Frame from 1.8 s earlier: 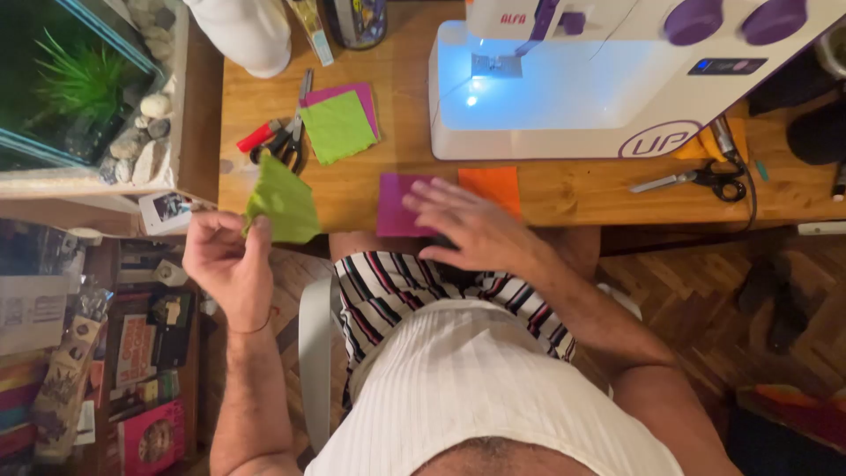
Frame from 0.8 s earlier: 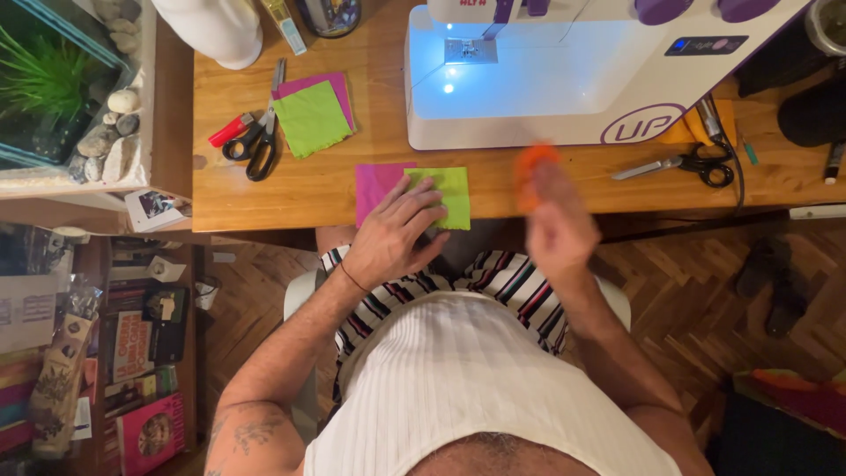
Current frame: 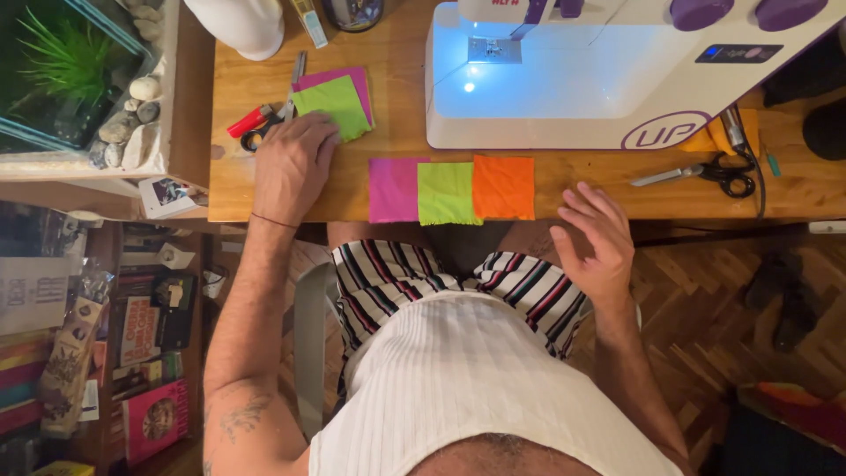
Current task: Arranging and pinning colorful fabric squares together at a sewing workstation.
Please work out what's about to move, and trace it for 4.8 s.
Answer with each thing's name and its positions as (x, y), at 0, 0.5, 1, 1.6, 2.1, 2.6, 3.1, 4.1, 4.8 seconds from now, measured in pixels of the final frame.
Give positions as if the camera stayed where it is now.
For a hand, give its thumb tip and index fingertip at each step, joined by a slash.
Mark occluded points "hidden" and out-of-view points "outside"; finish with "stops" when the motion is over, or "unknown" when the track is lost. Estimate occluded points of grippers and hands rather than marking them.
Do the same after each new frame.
lime green fabric square: (332, 110) (335, 106) (336, 81) (520, 249) (560, 180) (561, 186) stops
left hand: (337, 136)/(335, 131) (344, 132)/(337, 131) (294, 94)/(288, 64) (524, 248)/(523, 200) (451, 219)/(440, 186) (337, 172)/(321, 156) (328, 166)/(320, 156) (313, 179)/(339, 179) (338, 133)/(349, 124)
right hand: (550, 225)/(558, 209) (548, 222)/(554, 209) (556, 215)/(560, 200) (520, 231)/(518, 195) (582, 200)/(578, 204) (587, 209)/(588, 198) (654, 195)/(645, 212) (633, 197)/(650, 227) (632, 193)/(650, 223)

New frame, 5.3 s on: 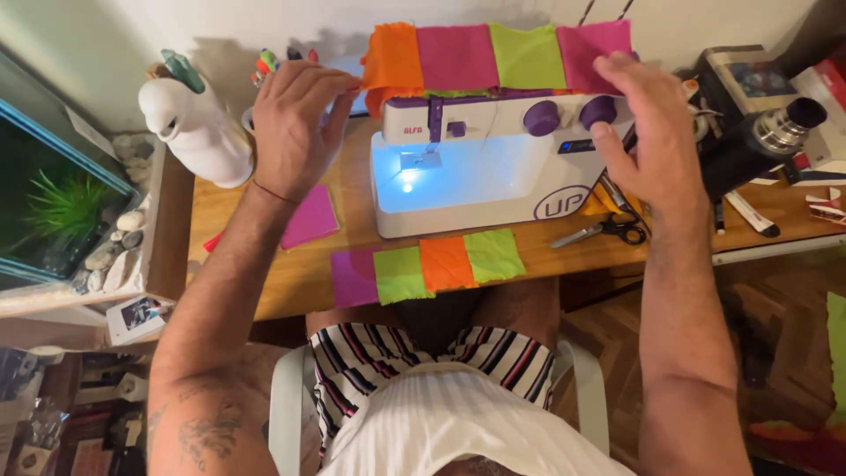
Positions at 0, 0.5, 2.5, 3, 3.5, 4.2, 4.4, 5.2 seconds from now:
sewn multicolor patchwork strip: (494, 57) (502, 32) hidden (594, 30) (497, 18) (482, 59) (483, 81) (483, 81)
left hand: (360, 82)/(357, 85) outside/(277, 32) unknown
right hand: (599, 123)/(604, 65) (600, 126)/(609, 69) (604, 85)/(609, 62) unknown

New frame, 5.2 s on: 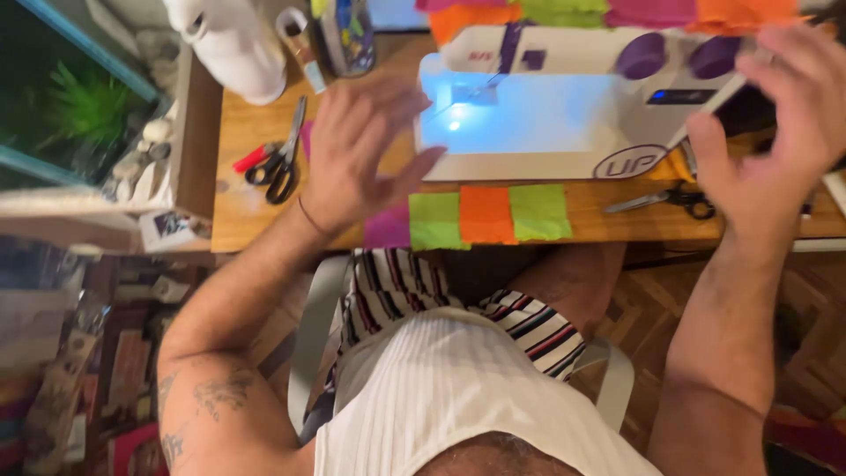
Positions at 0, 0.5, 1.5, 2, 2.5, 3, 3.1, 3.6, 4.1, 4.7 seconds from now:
lime green fabric square: (435, 219) (435, 219) (333, 158) (345, 209) (336, 190) (378, 210) (372, 208) (365, 203) stops
magenta fabric square: (387, 223) (368, 214) (365, 208) (415, 208) (423, 207) (423, 207) (423, 207) (423, 207) (423, 207) (433, 218)
left hand: (447, 144)/(429, 102) (382, 245)/(377, 222) (316, 174)/(316, 164) (349, 228)/(356, 219) (347, 175)/(343, 169) (376, 239)/(374, 233) (374, 238)/(369, 230) (392, 259)/(391, 225) (393, 257)/(395, 225) (429, 243)/(434, 234)
right hand: (692, 120)/(738, 61) (558, 222)/(568, 207) (374, 269)/(368, 232) (395, 258)/(393, 225) (401, 255)/(397, 228) (404, 254)/(399, 226) (404, 252)/(398, 224) (407, 253)/(399, 224) (442, 249)/(442, 217) (501, 230)/(500, 221)

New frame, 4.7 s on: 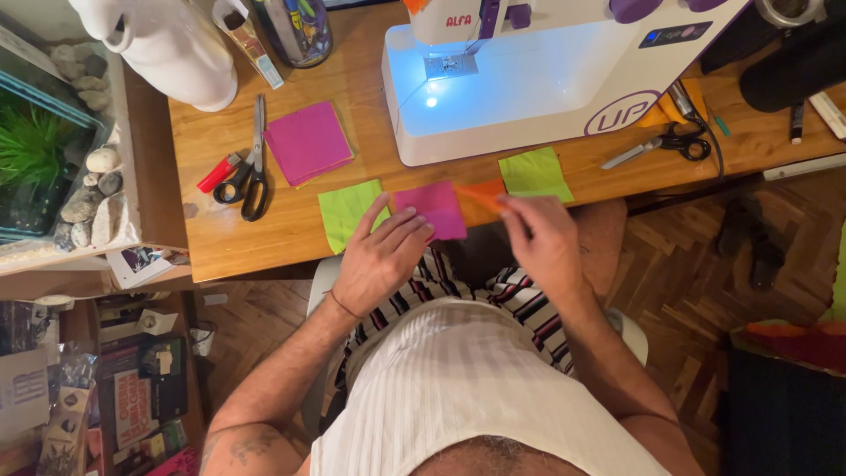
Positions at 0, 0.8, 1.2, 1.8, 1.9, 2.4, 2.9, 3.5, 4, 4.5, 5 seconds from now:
lime green fabric square: (535, 176) (535, 176) (535, 176) (535, 176) (535, 176) (515, 207) (467, 187) (462, 187) (462, 187) (463, 190) (542, 183)
magenta fabric square: (431, 213) (471, 239) (493, 253) (580, 208) (613, 201) (668, 184) (606, 178) (514, 180) (516, 181) (522, 186) (666, 172)
orange fabric square: (481, 198) (394, 198) (411, 194) stops
left hand: (429, 238)/(433, 227) (452, 256)/(457, 247) (479, 257)/(484, 239) (447, 251)/(424, 198) (473, 254)/(456, 203) (510, 229)/(515, 225) (483, 237)/(471, 189) (481, 238)/(473, 192) (482, 237)/(473, 193) (480, 235)/(472, 195) (552, 244)/(553, 186)
right hand: (502, 211)/(500, 202) (418, 236)/(413, 208) (500, 252)/(485, 233) (585, 202)/(595, 189) (616, 192)/(631, 184) (678, 181)/(697, 184) (605, 187)/(611, 185) (500, 230)/(508, 186) (525, 233)/(538, 196) (535, 223)/(537, 204) (680, 187)/(689, 186)

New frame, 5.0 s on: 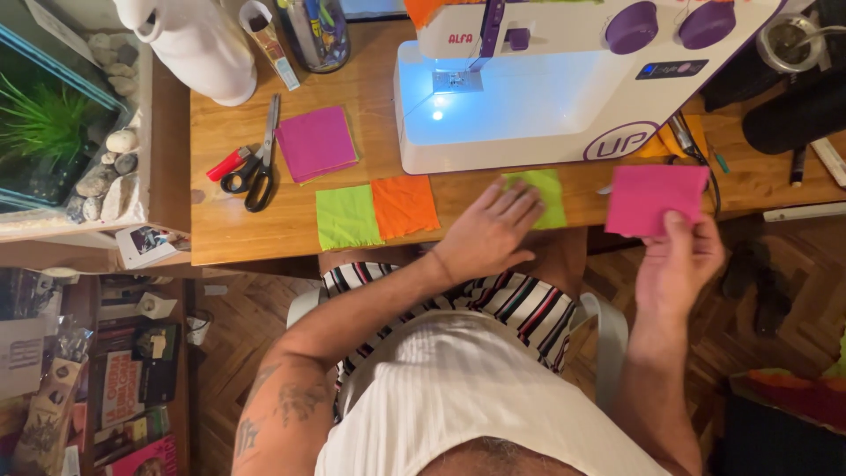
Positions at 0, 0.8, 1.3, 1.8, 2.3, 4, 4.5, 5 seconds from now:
magenta fabric square: (656, 200) (719, 174) (441, 191) (406, 222) stops
orange fabric square: (404, 206) (463, 207) (468, 203) stops
left hand: (539, 261)/(544, 204) (501, 271)/(480, 212) (469, 307)/(465, 289) (411, 235)/(403, 233) outside outside (363, 226)/(356, 207) (371, 257)/(359, 230)
right hand: (667, 216)/(676, 215) (685, 195)/(740, 193) (438, 227)/(439, 219) (498, 203)/(494, 180) (742, 9)/outside outside (520, 212)/(521, 208) (409, 243)/(393, 234)

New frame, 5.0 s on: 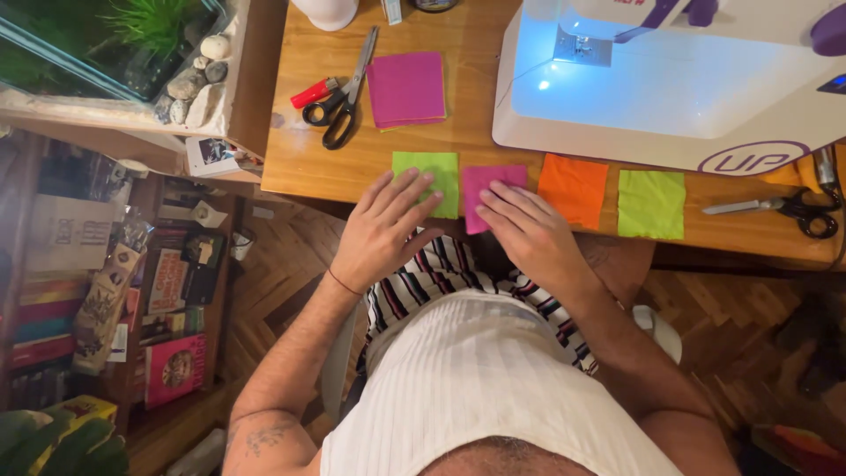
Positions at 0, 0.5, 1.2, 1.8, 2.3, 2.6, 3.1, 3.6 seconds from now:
lime green fabric square: (426, 184) (455, 194) (584, 214) (655, 218) (651, 217) (652, 218) (619, 194) (635, 194)
magenta fabric square: (494, 197) (522, 178) (708, 210) (823, 260) (801, 253) outside (654, 228) (656, 235)
left hand: (448, 225)/(443, 195) (450, 182)/(446, 179) (558, 186)/(572, 185) (597, 201)/(617, 195) (600, 202)/(626, 189) (596, 207)/(622, 199) (598, 215)/(624, 210) (602, 216)/(621, 213)
right hand: (488, 220)/(476, 207) (532, 176)/(528, 170) (774, 241)/(768, 214) outside outside (774, 384)/(819, 378) (704, 244)/(779, 209) (697, 237)/(715, 232)

